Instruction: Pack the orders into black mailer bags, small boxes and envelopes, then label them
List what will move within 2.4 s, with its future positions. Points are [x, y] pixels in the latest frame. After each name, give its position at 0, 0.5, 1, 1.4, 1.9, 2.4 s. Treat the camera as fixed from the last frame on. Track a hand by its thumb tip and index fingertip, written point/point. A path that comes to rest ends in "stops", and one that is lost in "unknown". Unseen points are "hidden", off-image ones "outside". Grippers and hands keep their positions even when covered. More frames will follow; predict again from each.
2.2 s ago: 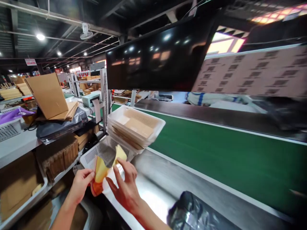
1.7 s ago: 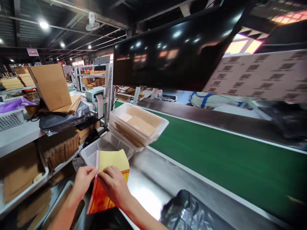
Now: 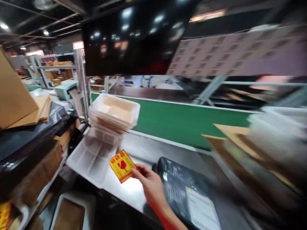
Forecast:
single fragile sticker: [122, 166] [198, 196] [227, 196] [205, 186] [199, 186] [211, 192]
right hand: [132, 168]/[132, 166] [227, 208]/[214, 214] [252, 207]/[238, 211] [222, 198]/[216, 200] [215, 197]/[218, 199] [230, 202]/[222, 203]

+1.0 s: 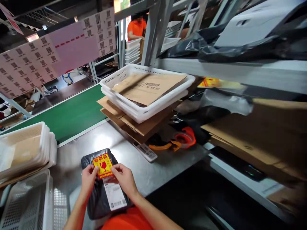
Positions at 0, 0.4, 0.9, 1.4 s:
single fragile sticker: [103, 165] [102, 161] [103, 161] [107, 160]
left hand: [99, 165]/[96, 172] [97, 159]/[97, 166] [96, 161]/[93, 162] [107, 160]/[105, 150]
right hand: [110, 165]/[111, 170] [110, 161]/[110, 165] [110, 162]/[112, 161] [112, 160]/[113, 164]

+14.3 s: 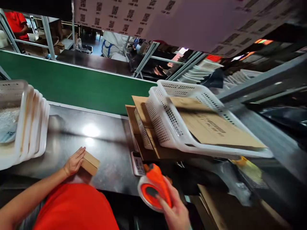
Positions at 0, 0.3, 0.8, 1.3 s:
orange tape dispenser: [155, 188] [92, 166] [94, 166] [90, 164]
small cardboard box: [88, 165] [84, 162] [78, 159] [80, 156]
left hand: [82, 159]/[86, 152] [81, 160]/[87, 154] [80, 153]/[85, 160] [82, 151]/[83, 159]
right hand: [158, 195]/[161, 178] [98, 173]/[89, 162] [100, 175]/[91, 163] [97, 175]/[88, 160]

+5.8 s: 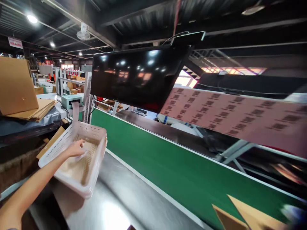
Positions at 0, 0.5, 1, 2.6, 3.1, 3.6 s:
round white and blue tin: [82, 149] [82, 154] [136, 213] outside outside outside
clear bubble wrap pouch: [81, 146] [78, 149] [132, 198] [139, 221] [143, 215] [128, 197]
left hand: [82, 155]/[85, 144] [84, 160]/[86, 151] outside/[129, 191] [140, 204]/[134, 201] [136, 219]/[131, 216] [137, 217]/[134, 218]

